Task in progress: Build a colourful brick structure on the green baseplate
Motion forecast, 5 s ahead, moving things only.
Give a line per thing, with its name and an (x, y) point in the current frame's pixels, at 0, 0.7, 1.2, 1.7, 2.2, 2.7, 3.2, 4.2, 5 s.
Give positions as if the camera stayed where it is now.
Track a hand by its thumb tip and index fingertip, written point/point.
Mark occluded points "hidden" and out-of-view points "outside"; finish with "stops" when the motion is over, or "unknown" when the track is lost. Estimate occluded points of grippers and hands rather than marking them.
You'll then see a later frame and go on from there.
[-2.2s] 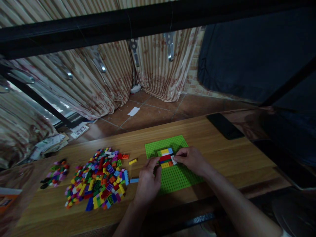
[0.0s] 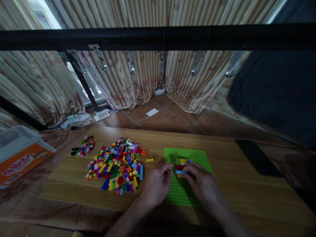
light blue brick: (142, 172) (142, 172) (142, 172) (142, 172) (142, 172) (142, 172) (142, 172) (165, 170) (188, 165)
left hand: (171, 172)/(176, 168) (175, 173)/(180, 169) (176, 169)/(178, 164) (176, 168)/(177, 163) (178, 168)/(178, 163) (180, 171)/(178, 164) (146, 170)/(150, 161) (165, 182)/(170, 160) (170, 166)/(170, 160)
right hand: (185, 173)/(183, 176) (193, 169)/(190, 167) (192, 169)/(192, 166) (191, 168)/(191, 168) (192, 167)/(190, 166) (189, 169)/(190, 167) (192, 165)/(192, 165) (189, 168)/(184, 166) (194, 168)/(190, 168)

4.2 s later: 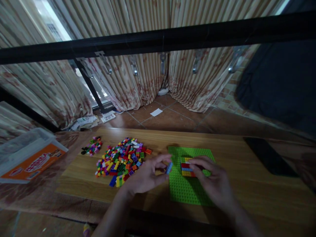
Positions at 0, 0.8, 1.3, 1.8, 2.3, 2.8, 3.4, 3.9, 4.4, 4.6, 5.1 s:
light blue brick: (169, 168) (193, 163) (185, 171) (186, 170) (186, 169) (188, 172) stops
left hand: (169, 179)/(174, 158) (175, 164)/(174, 158) (180, 169)/(182, 164) (181, 168)/(184, 164) (182, 169)/(182, 165) (174, 163)/(177, 159) (142, 151)/(146, 148) (113, 154)/(116, 152) (113, 159)/(121, 144) (116, 161)/(127, 150) (124, 148)/(127, 145)
right hand: (193, 166)/(188, 164) (198, 166)/(194, 166) (190, 171)/(189, 175) (191, 170)/(191, 174) (191, 170)/(192, 175) (205, 159)/(202, 160) (197, 164)/(195, 164) (195, 166)/(195, 165) (195, 165)/(194, 165) stops

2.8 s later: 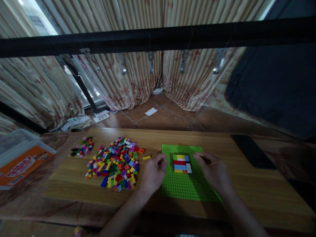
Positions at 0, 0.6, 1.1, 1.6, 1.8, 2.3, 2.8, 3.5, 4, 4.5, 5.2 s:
narrow white brick: hidden hidden hidden hidden hidden hidden hidden (161, 160) (174, 169) (187, 158) (181, 163)
left hand: (166, 161)/(168, 158) (134, 150)/(138, 147) (104, 155)/(107, 152) (104, 159)/(113, 144) (108, 161)/(119, 150) (115, 148)/(119, 145) (125, 147)/(130, 143) (162, 165)/(162, 149) (176, 171)/(174, 153) (173, 165)/(173, 157) (169, 166)/(170, 163)
right hand: (194, 156)/(192, 157) (187, 162)/(186, 161) (186, 163)/(186, 162) (185, 163)/(185, 163) (184, 163)/(185, 163) (183, 163)/(184, 163) (184, 164)/(183, 164) (183, 161)/(180, 163) (178, 170)/(173, 170) (189, 160)/(187, 162) (186, 164)/(184, 167)

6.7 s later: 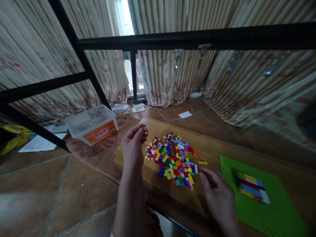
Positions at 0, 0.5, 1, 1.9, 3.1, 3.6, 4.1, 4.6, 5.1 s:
long red brick: hidden hidden hidden (187, 140) (260, 191) (269, 186) (251, 189) stops
left hand: (145, 128)/(144, 126) (131, 129)/(130, 127) (128, 130)/(128, 127) (146, 129)/(146, 129) (254, 192)/(260, 192) (238, 188)/(242, 183) (239, 186)/(242, 184) (242, 184)/(240, 184) (241, 182)/(240, 186)
right hand: (202, 175)/(199, 170) (187, 182)/(186, 177) (179, 150)/(177, 149) (186, 135)/(183, 134) (270, 198)/(256, 191) (282, 192)/(271, 188) (263, 194)/(255, 192) (260, 192)/(256, 193) (259, 191)/(256, 193)

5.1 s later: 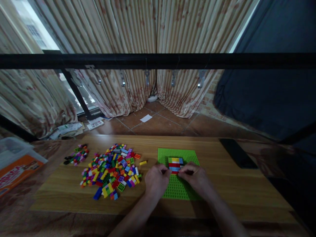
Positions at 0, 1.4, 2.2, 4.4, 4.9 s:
left hand: (169, 170)/(170, 173) (163, 177)/(166, 173) (165, 175)/(166, 173) (188, 199)/(184, 173) (185, 200)/(184, 173)
right hand: (179, 172)/(179, 173) (170, 166)/(168, 159) (169, 166)/(168, 160) unknown

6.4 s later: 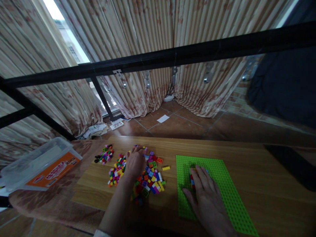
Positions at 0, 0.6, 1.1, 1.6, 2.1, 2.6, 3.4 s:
pale blue brick: hidden hidden (153, 150) (200, 170) (199, 166) (195, 166) (196, 167)
left hand: (143, 157)/(147, 155) (142, 157)/(145, 156) (151, 152)/(155, 150) (198, 165)/(197, 167) (188, 166)/(188, 161) (189, 173)/(190, 164) (188, 176)/(190, 163)
right hand: (185, 187)/(191, 170) (186, 187)/(191, 170) (193, 181)/(195, 166) (209, 174)/(201, 165) (206, 166)/(201, 167) (202, 166)/(198, 168) (202, 167)/(197, 171)

